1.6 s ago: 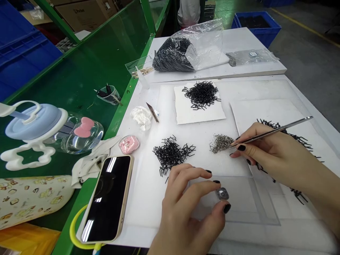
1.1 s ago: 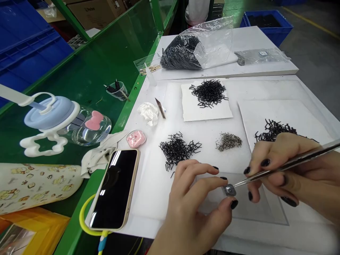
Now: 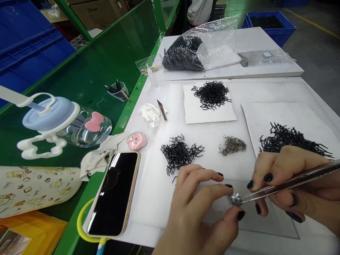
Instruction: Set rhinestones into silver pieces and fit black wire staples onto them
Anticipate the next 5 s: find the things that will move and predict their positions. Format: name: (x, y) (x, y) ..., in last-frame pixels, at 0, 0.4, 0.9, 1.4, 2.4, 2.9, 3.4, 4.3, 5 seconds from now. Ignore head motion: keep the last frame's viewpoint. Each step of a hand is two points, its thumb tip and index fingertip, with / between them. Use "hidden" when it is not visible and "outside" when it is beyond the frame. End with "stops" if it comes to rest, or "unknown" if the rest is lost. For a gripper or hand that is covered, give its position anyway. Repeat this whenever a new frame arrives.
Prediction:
metal tweezers: (293, 182) (294, 183) (299, 180) (311, 132) (218, 125) (213, 123) (218, 118) stops
small silver square piece: (236, 199) (236, 199) (236, 198) (235, 199) (198, 242) outside outside (275, 202) (266, 193)
left hand: (231, 204)/(232, 195) (232, 205)/(233, 195) (231, 205)/(235, 197) (232, 206)/(235, 193) (190, 245)/(201, 237) outside outside (287, 221)/(287, 199) (267, 203)/(278, 198)
right hand: (284, 202)/(277, 195) (282, 202)/(275, 192) (280, 200)/(275, 196) (265, 147)/(262, 141) (223, 113)/(218, 114) (220, 120)/(207, 116) (191, 154)/(192, 144) (332, 199)/(323, 191) (295, 177)/(289, 193)

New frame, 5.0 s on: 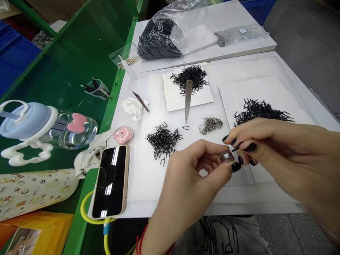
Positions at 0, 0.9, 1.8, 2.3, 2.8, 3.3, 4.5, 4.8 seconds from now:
small silver square piece: (226, 157) (227, 156) (227, 156) (223, 153) (222, 151) (249, 173) (255, 168) (236, 162)
black wire staple: (234, 149) (232, 152) (232, 152) (230, 149) (227, 144) (267, 124) (270, 161) (248, 156)
left hand: (228, 164)/(233, 157) (230, 163)/(233, 159) (229, 161)/(232, 157) (230, 158)/(231, 156) (227, 156)/(229, 152) (238, 173)/(246, 172) (250, 167)/(273, 172) (233, 162)/(248, 165)
right hand: (244, 139)/(236, 151) (241, 144)/(230, 155) (238, 146)/(232, 157) (235, 145)/(225, 150) (232, 141)/(224, 148) (267, 115)/(270, 128) (275, 144)/(275, 172) (256, 141)/(256, 164)

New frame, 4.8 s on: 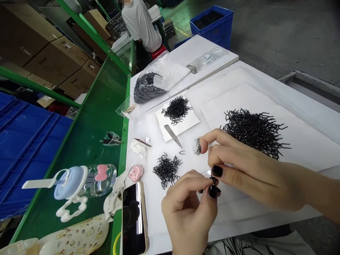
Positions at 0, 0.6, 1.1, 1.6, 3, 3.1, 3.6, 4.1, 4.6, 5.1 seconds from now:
metal tweezers: (173, 136) (173, 136) (173, 136) (173, 136) (173, 136) (173, 136) (173, 136) (173, 136) (171, 137) (166, 135)
small silver square piece: (212, 184) (212, 183) (211, 177) (210, 176) (212, 178) (212, 178) (210, 176) (210, 198) (212, 194) (211, 188)
black wire staple: (214, 180) (213, 179) (211, 174) (211, 173) (213, 176) (213, 175) (214, 176) hidden hidden hidden
left hand: (214, 183)/(219, 187) (214, 182)/(218, 185) (209, 177)/(214, 180) (209, 180)/(214, 178) (209, 178)/(214, 180) (210, 179)/(214, 180) (212, 178)/(215, 181) (204, 195)/(208, 189) (211, 198)/(208, 187) (210, 192)/(210, 186)
right hand: (214, 168)/(224, 184) (214, 166)/(222, 182) (212, 166)/(217, 182) (215, 167)/(217, 181) (217, 171)/(216, 182) (216, 169)/(216, 180) (217, 173)/(218, 181) (228, 135)/(236, 140) (163, 152)/(172, 151) (153, 142)/(165, 149)

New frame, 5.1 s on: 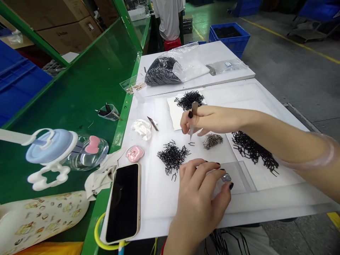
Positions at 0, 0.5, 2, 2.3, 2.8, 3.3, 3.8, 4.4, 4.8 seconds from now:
metal tweezers: (193, 119) (245, 137) (251, 124) (252, 124) (252, 122) (252, 123) (256, 149) (258, 152) (260, 152)
small silver square piece: (226, 177) (219, 177) (232, 173) stops
left hand: (222, 181)/(226, 175) (215, 179)/(222, 173) (237, 182)/(239, 170) (238, 180)/(238, 169) (239, 180)/(239, 168) (239, 180)/(239, 167) (239, 181)/(237, 171) (242, 180)/(237, 175) (242, 180)/(237, 173)
right hand: (179, 122)/(185, 133) (226, 148)/(228, 155) (224, 139)/(228, 138) (225, 139)/(229, 137) (226, 138)/(231, 135) (226, 138)/(230, 137) (251, 157)/(260, 149) (255, 166)/(260, 159) (259, 167)/(263, 161)

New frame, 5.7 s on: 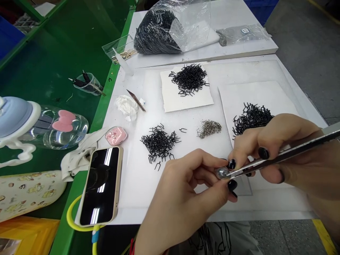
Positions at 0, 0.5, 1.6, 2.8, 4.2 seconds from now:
metal tweezers: (286, 154) (285, 155) (292, 156) (291, 159) (267, 112)
right hand: (268, 178)/(274, 170) (258, 179)/(274, 172) (263, 180)/(277, 172) (265, 183)/(277, 174) (229, 128)/(231, 128)

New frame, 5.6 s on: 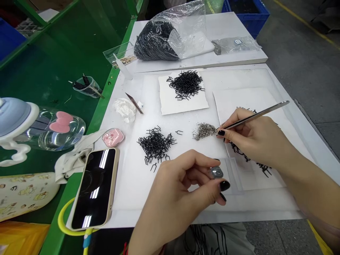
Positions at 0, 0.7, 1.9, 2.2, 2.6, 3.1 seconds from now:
metal tweezers: (252, 118) (268, 151) (273, 148) (281, 156) (256, 209) outside
small silver square piece: (216, 172) (216, 171) (215, 168) (212, 166) (210, 163) (215, 165)
left hand: (225, 180)/(220, 170) (226, 180)/(222, 172) (223, 176)/(221, 168) (222, 175)/(219, 165) (219, 171)/(215, 162) (221, 178)/(218, 169)
right hand: (220, 132)/(223, 132) (241, 173)/(252, 162) (244, 170)/(261, 159) (263, 175)/(271, 162) unknown

